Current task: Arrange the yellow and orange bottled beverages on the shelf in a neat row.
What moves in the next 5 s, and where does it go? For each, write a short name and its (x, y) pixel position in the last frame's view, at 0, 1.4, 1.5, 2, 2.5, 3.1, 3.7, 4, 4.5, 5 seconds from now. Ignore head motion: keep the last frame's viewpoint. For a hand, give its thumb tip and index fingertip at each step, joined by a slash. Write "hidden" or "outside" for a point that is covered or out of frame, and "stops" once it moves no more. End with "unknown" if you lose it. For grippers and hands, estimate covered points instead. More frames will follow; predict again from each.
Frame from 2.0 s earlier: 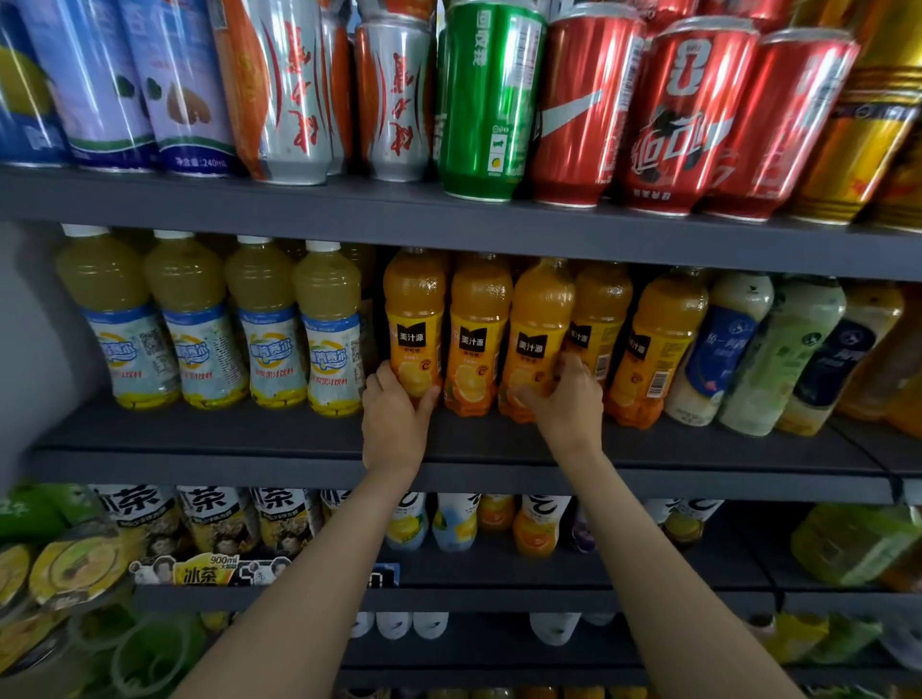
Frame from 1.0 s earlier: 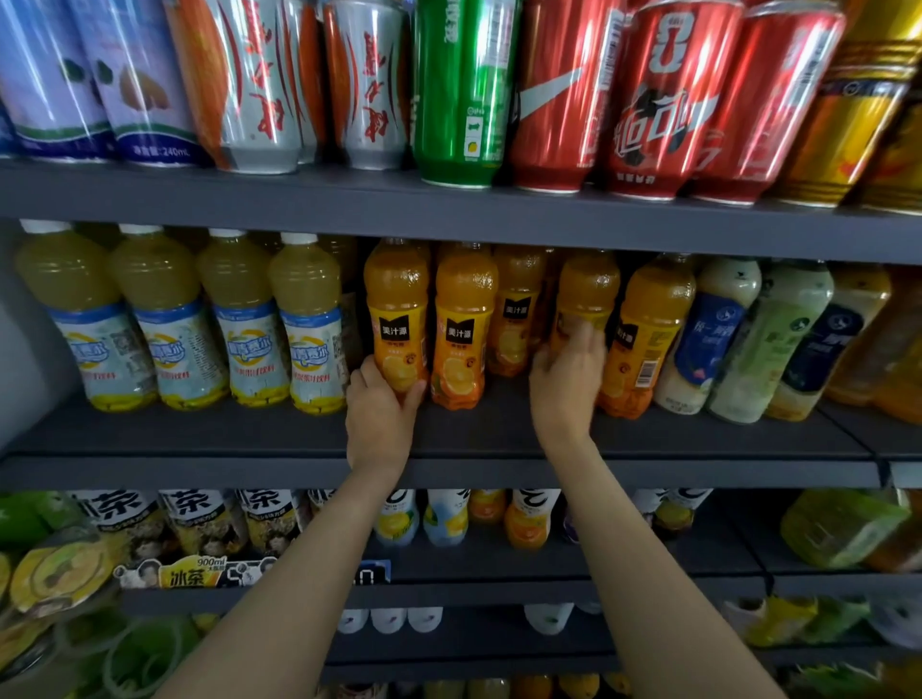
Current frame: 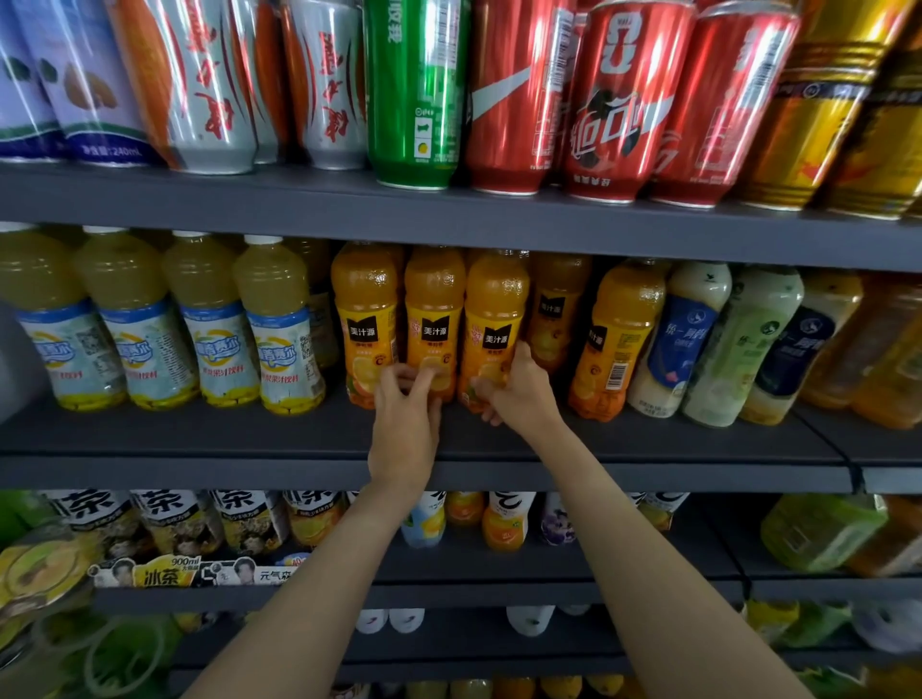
orange juice bottle with black logo: (615, 342) (615, 342) (615, 342) (615, 335) (524, 343) (424, 351) (424, 348) (425, 346) (426, 343) (428, 336)
orange juice bottle with black logo: (555, 310) (555, 310) (555, 310) (555, 310) (555, 310) (554, 312) (539, 314) (541, 313) (551, 328) (529, 345)
left hand: (432, 402)/(434, 372) (437, 383)/(393, 360) (437, 384)/(392, 359) (444, 381)/(423, 358) (547, 374)/(490, 336) (461, 361)/(406, 328) (467, 358)/(404, 329) (462, 360)/(405, 328) (461, 358)/(405, 332) (471, 356)/(401, 328)
right hand: (473, 376)/(496, 354) (469, 376)/(488, 361) (469, 374)/(489, 361) (595, 349)/(657, 325) (505, 403)/(536, 385) (534, 341)/(567, 329) (526, 342)/(546, 320) (512, 352)/(553, 327) (521, 379)/(565, 353) (498, 414)/(546, 376)

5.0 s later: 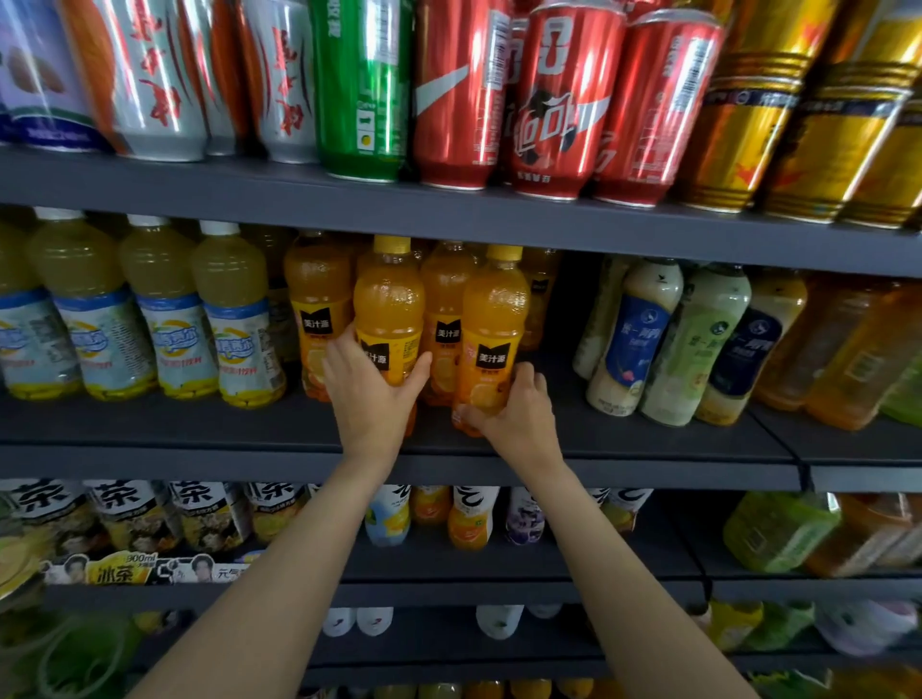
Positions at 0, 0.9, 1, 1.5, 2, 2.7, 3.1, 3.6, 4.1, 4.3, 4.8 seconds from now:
orange juice bottle with black logo: (389, 331) (381, 332) (381, 335) (382, 336) (385, 336) (388, 334) (389, 335) (398, 336) (495, 341) (512, 345) (514, 335)
orange juice bottle with black logo: (491, 343) (485, 349) (485, 349) (485, 349) (490, 347) (513, 321) (513, 316) (510, 320) hidden hidden hidden
left hand: (428, 350)/(360, 322) (420, 358)/(358, 322) (423, 358)/(367, 324) (424, 360)/(361, 327) (425, 359)/(364, 330) (426, 356)/(361, 326) (426, 356)/(361, 328) (435, 358)/(368, 326) (505, 378)/(463, 332) (449, 375)/(412, 339) (464, 377)/(412, 345)
right hand: (455, 409)/(506, 373) (512, 332)/(531, 329) (506, 345)/(528, 340) (510, 354)/(527, 344) (509, 363)/(513, 359) (484, 362)/(525, 342) (488, 356)/(525, 339) (493, 387)/(533, 358) (477, 412)/(496, 375) (492, 402)/(526, 361) (480, 385)/(527, 364)

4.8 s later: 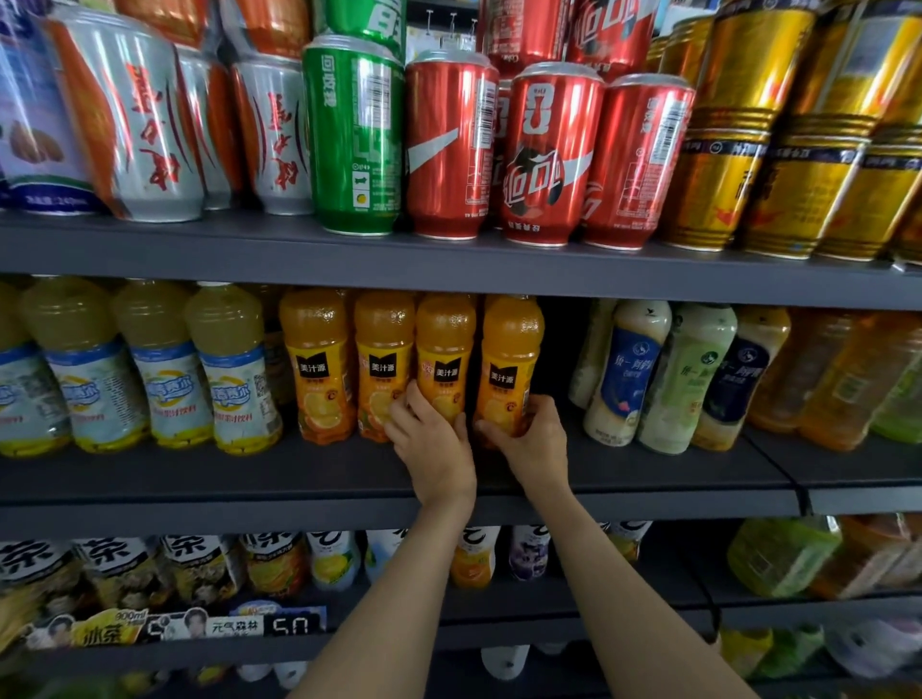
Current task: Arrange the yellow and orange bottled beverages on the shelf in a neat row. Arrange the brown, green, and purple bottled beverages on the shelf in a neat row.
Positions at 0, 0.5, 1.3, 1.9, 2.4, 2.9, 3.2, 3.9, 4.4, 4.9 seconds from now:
left hand: (461, 413)/(408, 383) (472, 421)/(414, 386) (403, 417)/(363, 391) (403, 404)/(358, 387) (342, 406)/(287, 398) (347, 411)/(291, 387) (349, 415)/(297, 390) (388, 429)/(368, 401) (717, 510)/(691, 471) (876, 509)/(820, 463)
right hand: (478, 421)/(523, 397) (487, 420)/(523, 390) (497, 417)/(534, 400) (431, 414)/(480, 395) (414, 425)/(449, 407) (370, 414)/(414, 403) (370, 413)/(414, 404) (454, 433)/(484, 412) (897, 506)/outside outside

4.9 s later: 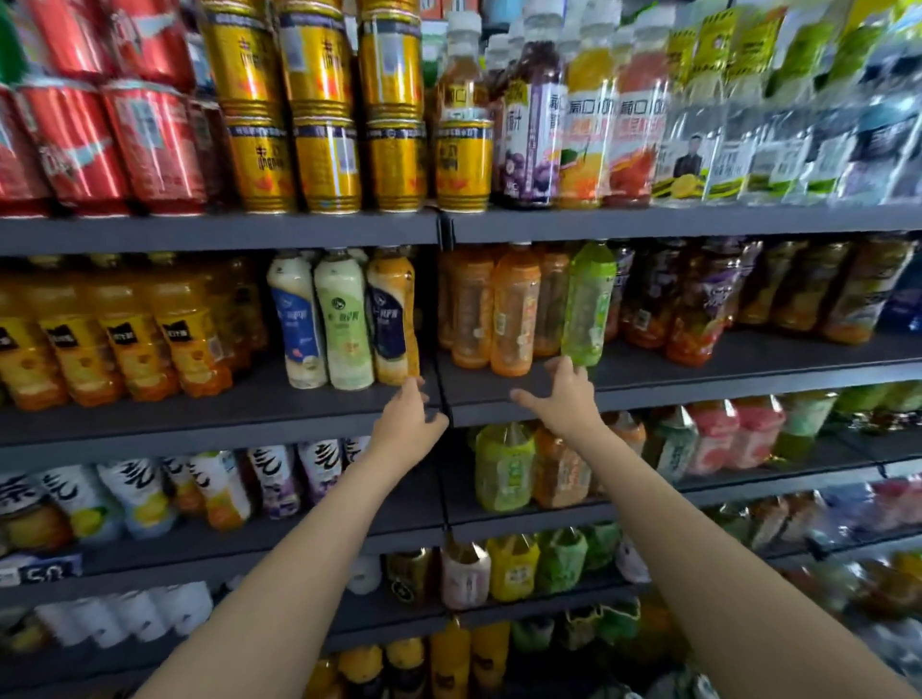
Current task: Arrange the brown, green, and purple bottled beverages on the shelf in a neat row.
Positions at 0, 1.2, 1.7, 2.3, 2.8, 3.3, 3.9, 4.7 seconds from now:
brown tea bottle with white cap: (471, 307) (463, 313) (447, 325) (459, 309) (461, 313) (478, 302) stops
brown tea bottle with white cap: (514, 310) (538, 311) (546, 310) (537, 313) (539, 314) (457, 327) stops
left hand: (445, 409)/(423, 380) (492, 344)/(454, 337) (476, 362)/(435, 344) (484, 340)/(448, 331) (481, 354)/(439, 340) (486, 338)/(446, 322) (490, 333)/(439, 327) (479, 336)/(434, 327)
right hand: (509, 386)/(545, 367) (525, 348)/(551, 334) (532, 357)/(547, 344) (523, 342)/(549, 322) (524, 346)/(549, 329) (505, 335)/(518, 304) (492, 327)/(515, 313) (493, 336)/(518, 316)

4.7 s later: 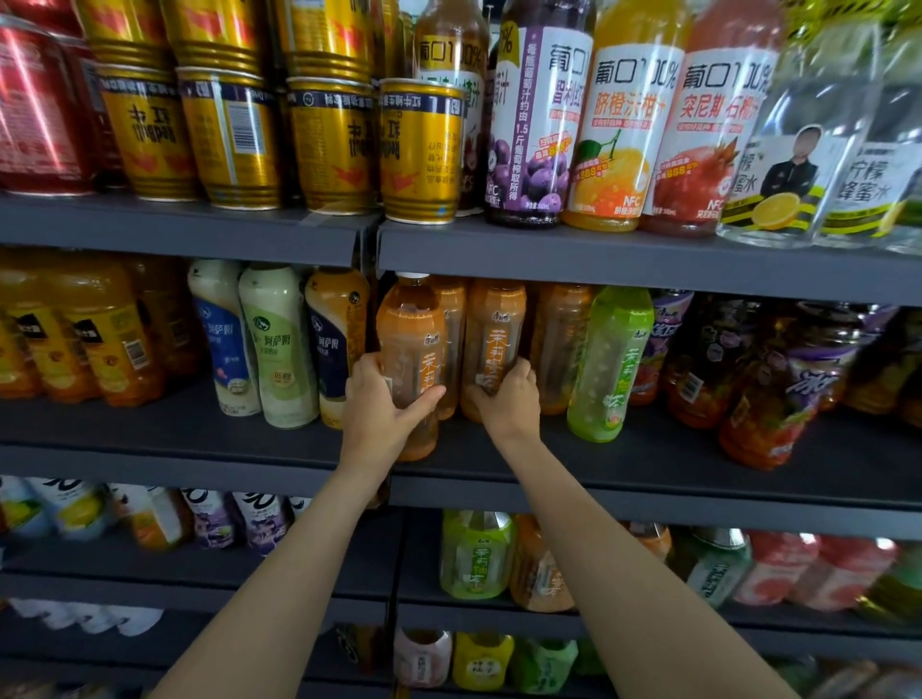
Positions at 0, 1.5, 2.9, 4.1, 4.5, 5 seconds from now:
brown tea bottle with white cap: (558, 346) (552, 343) (546, 343) (579, 347) (591, 343) (596, 353)
right hand: (472, 383)/(513, 360) (518, 380)/(567, 358) (526, 379)/(548, 364) (564, 387)/(590, 376) (564, 383)/(613, 367) (518, 352)/(545, 334)

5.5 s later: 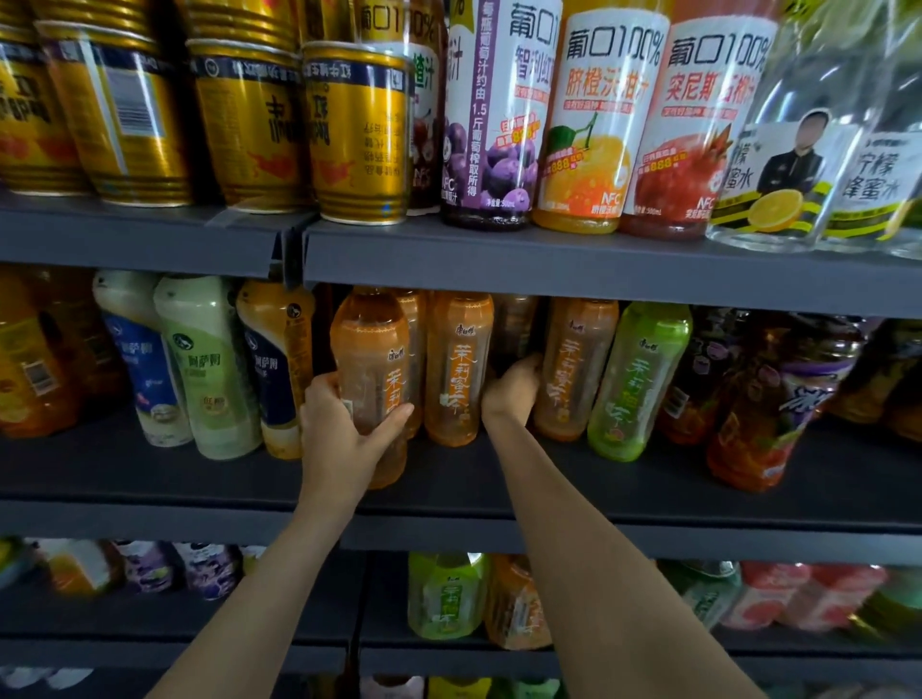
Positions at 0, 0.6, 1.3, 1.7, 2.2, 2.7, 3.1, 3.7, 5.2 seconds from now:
brown tea bottle with white cap: (415, 353) (415, 353) (415, 353) (415, 353) (415, 353) (415, 353) (415, 353) hidden (388, 369)
brown tea bottle with white cap: (372, 385) (373, 380) (373, 381) (374, 379) (375, 379) (374, 380) (374, 381) (394, 402) (522, 378)
brown tea bottle with white cap: (575, 368) (575, 368) (578, 354) (570, 352) (521, 360) (515, 348) (516, 347) (516, 347) hidden
left hand: (414, 404)/(354, 378) (410, 406)/(352, 376) (411, 404)/(346, 377) (410, 405)/(346, 375) (410, 402)/(344, 374) (409, 403)/(343, 374) (411, 405)/(346, 377) (443, 428)/(375, 390) (416, 425)/(368, 408)
right hand: (504, 374)/(530, 353) (491, 399)/(524, 369) (535, 392)/(613, 365) (543, 387)/(601, 379) (506, 404)/(548, 374) (499, 386)/(533, 372) (505, 365)/(539, 355) (462, 426)/(487, 384) (480, 431)/(534, 400)

